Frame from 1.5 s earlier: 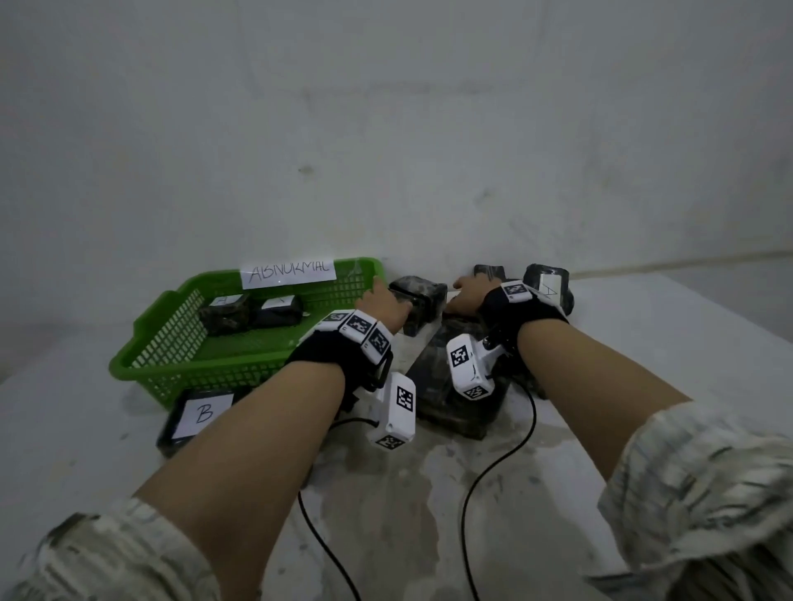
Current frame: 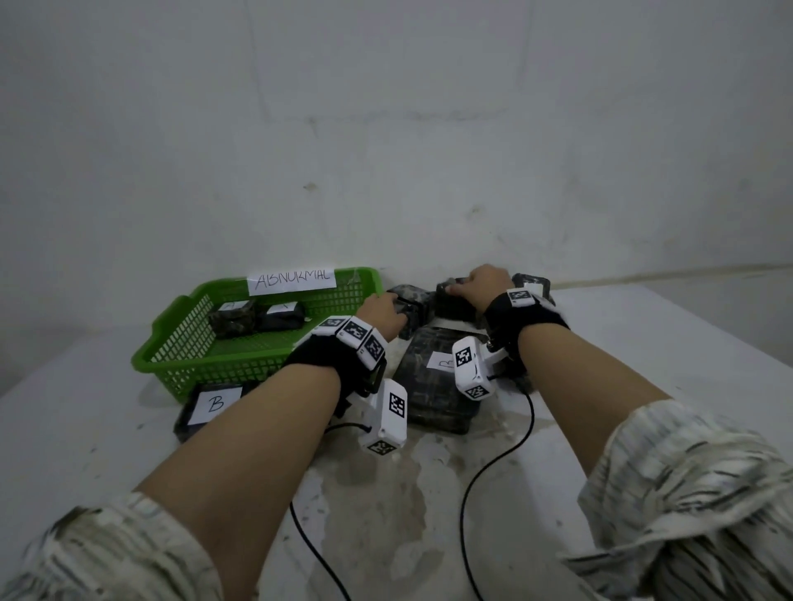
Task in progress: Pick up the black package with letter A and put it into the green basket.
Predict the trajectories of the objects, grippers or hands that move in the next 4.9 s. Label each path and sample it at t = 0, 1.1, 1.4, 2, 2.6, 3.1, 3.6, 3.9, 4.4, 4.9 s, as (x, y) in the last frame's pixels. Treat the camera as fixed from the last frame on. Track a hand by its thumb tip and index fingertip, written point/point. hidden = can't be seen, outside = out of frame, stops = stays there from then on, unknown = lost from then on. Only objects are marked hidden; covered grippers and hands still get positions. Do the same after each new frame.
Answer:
small black package with red letter A: (455, 300) (342, 315) (314, 324) (308, 326) (306, 336) (311, 345) (316, 341) (309, 339) (306, 340) (305, 346)
left hand: (402, 316)/(395, 297) (346, 296)/(334, 258) (318, 299)/(302, 285) (300, 315)/(293, 294) (295, 327)/(288, 301) (309, 315)/(301, 312) (315, 326)/(323, 319) (310, 330)/(303, 299) (304, 332)/(291, 316) (315, 317)/(296, 312)
right hand: (446, 288)/(471, 300) (349, 284)/(340, 296) (330, 298)/(317, 304) (321, 329)/(324, 312) (322, 325)/(330, 305) (319, 339)/(363, 278) (329, 320)/(327, 305) (313, 340)/(327, 289) (326, 307)/(321, 292) (316, 331)/(310, 294)

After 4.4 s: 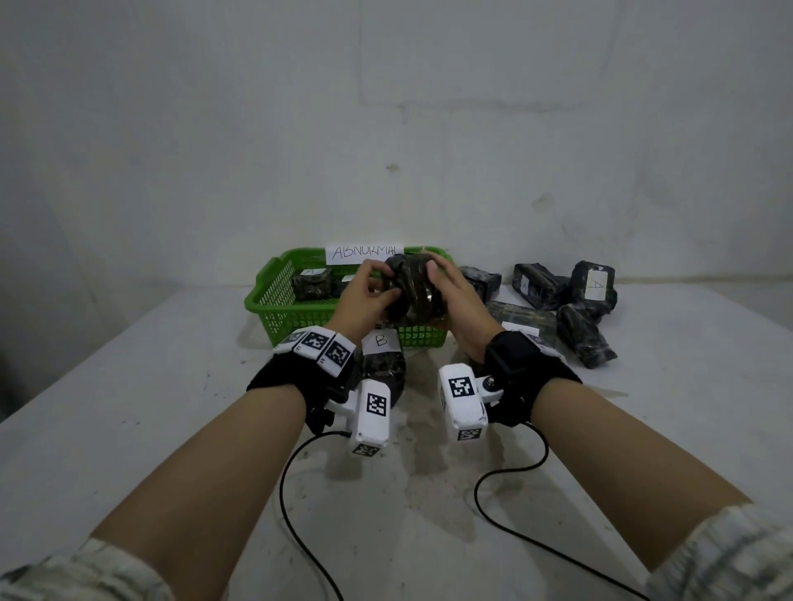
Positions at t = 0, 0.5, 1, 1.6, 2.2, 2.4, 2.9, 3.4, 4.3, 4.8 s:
small black package with red letter A: (413, 288) (412, 292) (405, 282) (426, 284) (412, 291) (412, 292) (407, 299) (413, 292) (446, 275) (435, 285)
left hand: (397, 288)/(391, 272) (411, 274)/(393, 270) (409, 278)/(392, 266) (396, 268)/(401, 255) (404, 279)/(397, 260) (401, 280)/(401, 259) (400, 282)/(397, 273) (414, 291)/(413, 282) (411, 273)/(424, 252) (428, 265)/(425, 259)
right hand: (424, 265)/(417, 254) (413, 286)/(411, 252) (406, 299)/(415, 248) (419, 287)/(445, 273) (413, 291)/(424, 273) (398, 301)/(415, 276) (407, 302)/(420, 267) (415, 280)/(410, 271) (444, 264)/(461, 264) (423, 279)/(419, 268)

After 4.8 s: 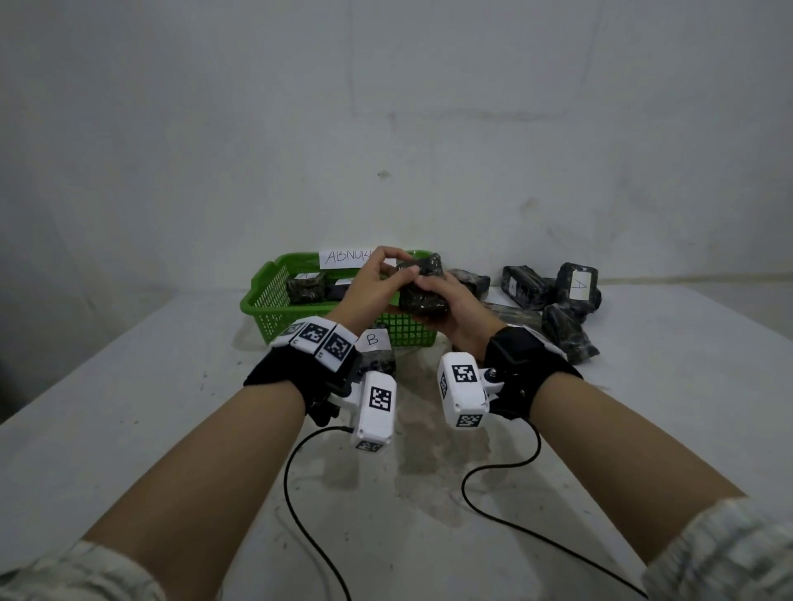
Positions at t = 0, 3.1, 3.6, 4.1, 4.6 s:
small black package with red letter A: (423, 285) hidden (393, 278) stops
long black package with blue letter A: (525, 286) (525, 286) (525, 286) (523, 273) (518, 263)
left hand: (415, 266)/(412, 260) (409, 258)/(389, 254) (448, 289)/(432, 263) (449, 290)/(433, 262) (455, 287)/(433, 262)
right hand: (411, 280)/(407, 269) (453, 236)/(460, 236) (501, 291)/(523, 275) (491, 288)/(508, 282) (518, 252)/(518, 269)

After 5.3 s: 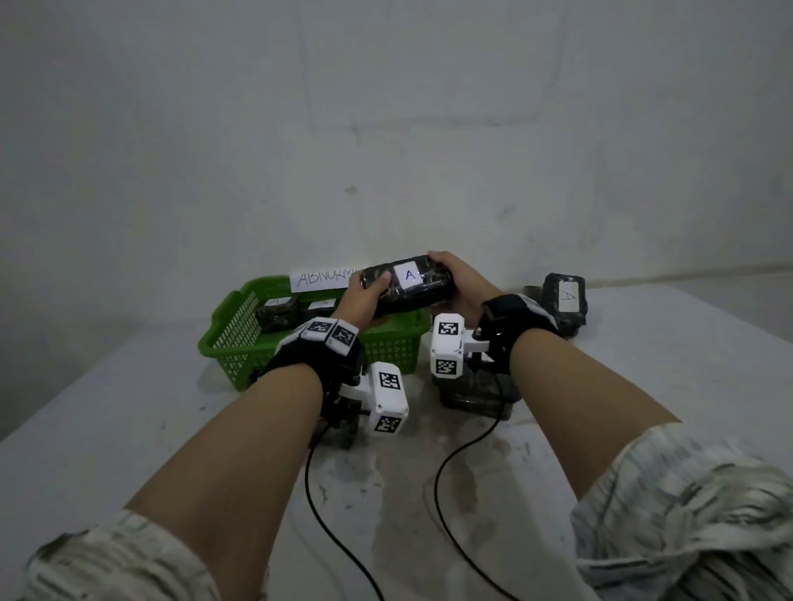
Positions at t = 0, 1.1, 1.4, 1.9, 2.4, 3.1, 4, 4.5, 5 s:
long black package with blue letter A: (406, 284) (372, 295) (366, 301) (365, 312) (367, 315) (370, 288) (347, 295) (363, 309) (366, 300)
left hand: (390, 272)/(376, 274) (351, 281)/(346, 264) (349, 273)/(345, 251) (350, 270)/(364, 275) (350, 279)/(362, 275) (359, 300)/(360, 288) (349, 290)/(353, 294) (358, 298)/(374, 309) (365, 299)/(363, 297)
right hand: (427, 255)/(416, 269) (375, 281)/(370, 289) (367, 297)/(361, 309) (362, 285)/(350, 293) (351, 300)/(349, 294) (358, 297)/(362, 275) (377, 293)/(361, 279) (362, 277)/(361, 275) (369, 288)/(373, 275)

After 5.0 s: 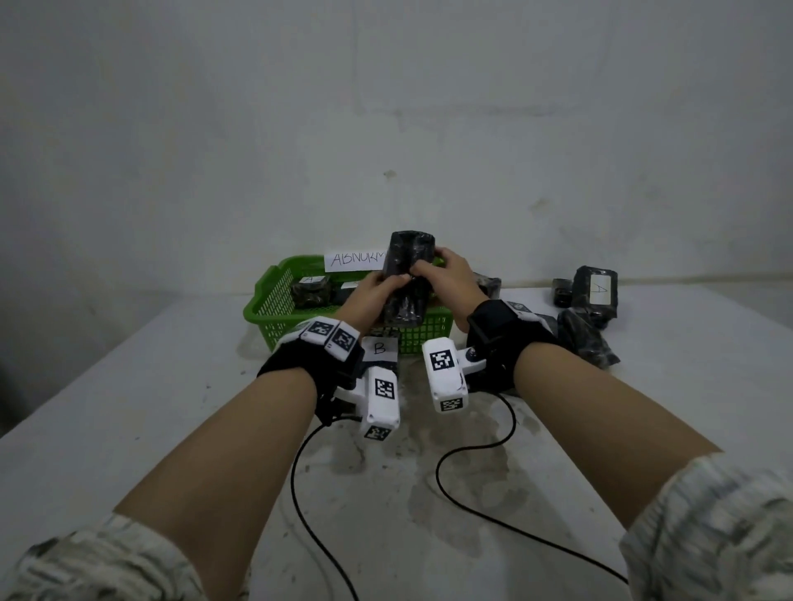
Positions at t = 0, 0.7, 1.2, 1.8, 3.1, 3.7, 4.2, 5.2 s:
long black package with blue letter A: (406, 278) (402, 260) (399, 261) (408, 259) (420, 260) (412, 254) (408, 275) (393, 283)
left hand: (406, 276)/(402, 276) (399, 247)/(391, 262) (385, 264)/(384, 259) (382, 238)/(403, 255) (411, 252)/(403, 243) (403, 235)/(389, 235) (396, 245)/(391, 248) (393, 250)/(399, 255)
right hand: (412, 265)/(414, 254) (411, 268)/(405, 261) (424, 253)/(411, 250) (415, 252)/(409, 251) (417, 291)/(426, 247) (412, 283)/(422, 240) (408, 253)/(423, 254) (394, 274)/(388, 268)

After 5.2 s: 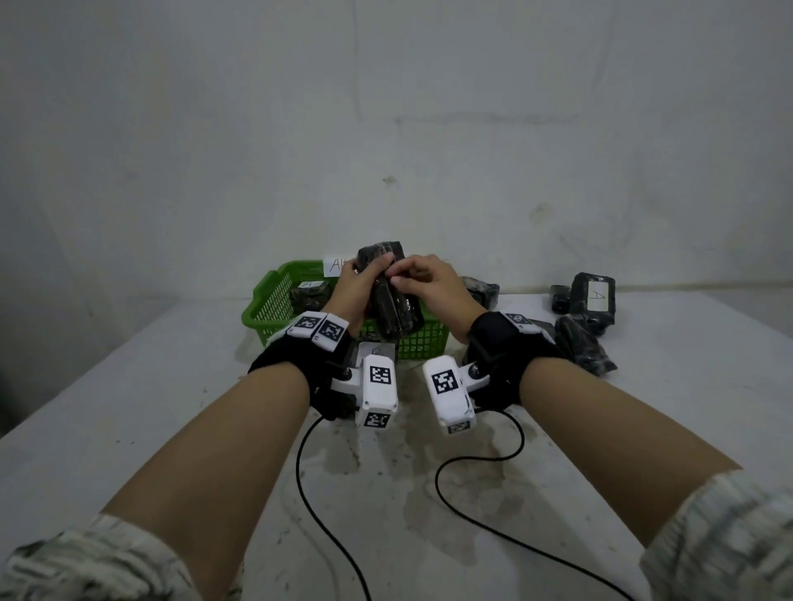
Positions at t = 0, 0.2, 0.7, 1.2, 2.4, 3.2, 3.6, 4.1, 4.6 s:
long black package with blue letter A: (389, 290) (385, 286) (371, 287) (331, 261) (296, 300) (341, 298) stops
squat black plastic-wrapped package: (481, 292) (481, 292) (481, 292) (481, 292) (481, 292) (473, 294) (469, 295) (460, 292) (470, 295)
left hand: (390, 256)/(397, 261) (381, 254)/(390, 258) (362, 263)/(353, 254) (309, 253)/(303, 260) (258, 303)/(256, 288) (326, 275)/(323, 277) (451, 286)/(440, 288) (453, 293)/(443, 291) (453, 292)/(444, 291)
right hand: (391, 280)/(385, 274) (382, 281)/(403, 265) (387, 270)/(375, 277) (363, 236)/(346, 264) (336, 304)/(340, 314) (410, 246)/(414, 249) (476, 296)/(483, 288) (462, 311)/(457, 294) (480, 292)/(479, 288)

